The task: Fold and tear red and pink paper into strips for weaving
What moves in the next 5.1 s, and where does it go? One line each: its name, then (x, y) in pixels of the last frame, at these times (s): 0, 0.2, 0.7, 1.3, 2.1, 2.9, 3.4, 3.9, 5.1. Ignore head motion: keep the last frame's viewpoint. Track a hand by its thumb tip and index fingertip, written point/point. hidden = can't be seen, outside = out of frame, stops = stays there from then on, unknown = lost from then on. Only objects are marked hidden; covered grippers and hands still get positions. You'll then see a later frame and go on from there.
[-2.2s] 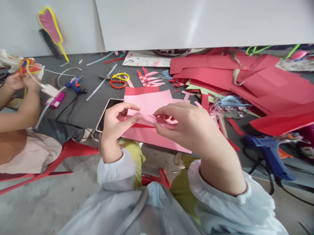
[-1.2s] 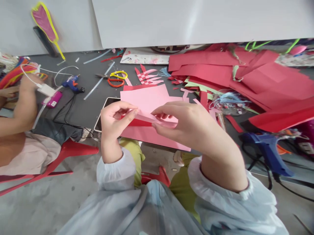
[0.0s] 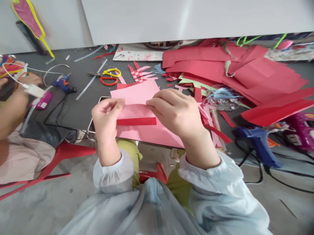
pink paper sheet: (136, 100) (136, 100) (139, 101) (141, 101) (138, 100) (135, 93) (133, 97) (136, 96) (141, 94)
left hand: (127, 100)/(122, 102) (123, 99)/(118, 100) (134, 108)/(132, 104) (127, 107)/(125, 102) (110, 105)/(113, 113) (137, 102)/(136, 105) (150, 113)/(149, 108) (151, 111)/(145, 110) (147, 107)/(143, 108)
right hand: (156, 101)/(149, 108) (156, 101)/(152, 106) (160, 104)/(154, 107) (172, 101)/(163, 108) (173, 99)/(161, 107) (155, 107)/(151, 109) (155, 106)/(148, 106) (154, 105)/(148, 108) (150, 104)/(147, 110)

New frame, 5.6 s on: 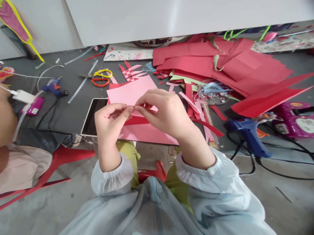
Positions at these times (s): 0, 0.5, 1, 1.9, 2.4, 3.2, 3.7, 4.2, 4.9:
pink paper sheet: (131, 95) (134, 95) (131, 92) (122, 95) (123, 96) (124, 94) (124, 93) (118, 95) (120, 95)
left hand: (134, 108)/(130, 109) (115, 98)/(112, 104) (124, 98)/(128, 111) (142, 112)/(137, 111) (138, 110)/(133, 108) (134, 104)/(129, 108) (131, 100)/(131, 111) (135, 107)/(135, 108) (144, 108)/(138, 108)
right hand: (138, 106)/(136, 111) (146, 112)/(145, 108) (155, 100)/(151, 106) (141, 110)/(138, 111) (142, 106)/(139, 109) (143, 108)/(142, 111) (147, 104)/(142, 110) (141, 108)/(141, 108) (145, 106)/(140, 111)

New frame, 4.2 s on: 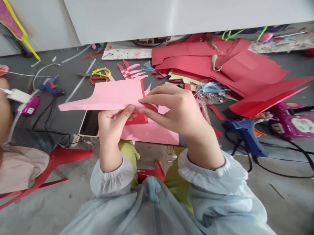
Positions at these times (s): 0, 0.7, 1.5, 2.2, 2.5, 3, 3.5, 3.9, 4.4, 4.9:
pink paper sheet: (117, 95) (118, 95) (115, 96) (117, 95) (124, 97) (120, 87) (132, 88) (113, 94) (141, 119) (143, 116)
left hand: (134, 106)/(135, 108) (143, 108)/(138, 108) (132, 103)/(129, 109) (135, 105)/(131, 111) (101, 98)/(102, 105) (80, 82)/(69, 70) (90, 6)/(97, 34) outside (158, 79)/(160, 85) (154, 83)/(156, 87)
right hand: (141, 108)/(140, 107) (145, 106)/(139, 111) (148, 106)/(148, 107) (151, 101)/(148, 107) (161, 98)/(162, 106) (168, 93)/(168, 95) (182, 96)/(182, 97) (139, 144)/(142, 141) (165, 84)/(167, 84) (161, 87)/(162, 88)

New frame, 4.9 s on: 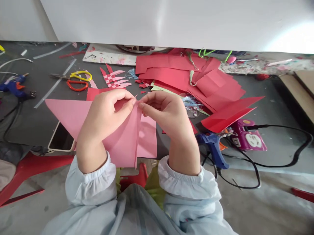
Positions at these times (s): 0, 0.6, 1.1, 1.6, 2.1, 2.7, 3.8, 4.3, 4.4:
pink paper sheet: (119, 136) (122, 136) (122, 137) (122, 137) (120, 136) (126, 140) (135, 141) (130, 145) (129, 145)
left hand: (131, 102)/(134, 105) (134, 100)/(136, 105) (135, 98)/(136, 104) (137, 97)/(136, 105) (134, 103)/(136, 107) (137, 103)/(137, 108) (142, 99)/(141, 102) (143, 118)/(131, 116) (141, 116)/(132, 117)
right hand: (138, 106)/(139, 106) (138, 102)/(141, 105) (139, 101)/(140, 105) (138, 103)/(139, 106) (136, 103)/(136, 106) (144, 103)/(140, 109) (149, 103)/(151, 113) (143, 113)/(144, 115) (142, 114)/(143, 115)

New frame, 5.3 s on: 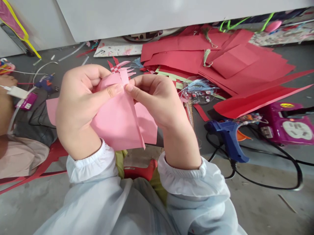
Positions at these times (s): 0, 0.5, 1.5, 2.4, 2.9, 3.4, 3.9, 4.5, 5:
pink paper sheet: (113, 116) (114, 116) (113, 114) (112, 113) (111, 112) (110, 112) (109, 112) stops
left hand: (126, 87)/(116, 91) (129, 86)/(115, 90) (125, 85)/(113, 85) (121, 84)/(111, 83) (121, 80)/(108, 82) (119, 80)/(107, 81) (115, 81)/(108, 80) (118, 80)/(104, 80) (113, 78)/(103, 81)
right hand: (117, 84)/(127, 93) (121, 80)/(125, 91) (119, 85)/(126, 94) (124, 94)/(129, 99) (121, 92)/(126, 96) (123, 95)/(128, 101) (120, 97)/(126, 99) (123, 98)/(127, 100) (119, 102)/(126, 103)

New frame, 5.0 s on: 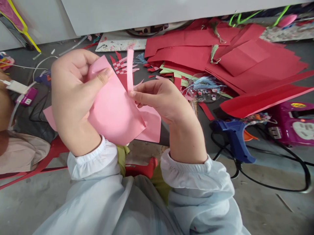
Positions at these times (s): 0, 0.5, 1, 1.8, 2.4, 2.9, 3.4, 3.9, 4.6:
left hand: (117, 72)/(106, 75) (117, 73)/(105, 74) (115, 69)/(103, 72) (117, 71)/(100, 71) (107, 74)/(99, 71) (105, 75)/(98, 69) (108, 74)/(95, 71) (101, 72)/(94, 67) (98, 75)/(95, 68)
right hand: (123, 97)/(130, 99) (128, 97)/(132, 100) (128, 94)/(132, 99) (130, 99)/(133, 103) (128, 97)/(135, 104) (128, 103)/(134, 108) (131, 102)/(134, 108) (128, 106)/(136, 109) (133, 101)/(136, 110)

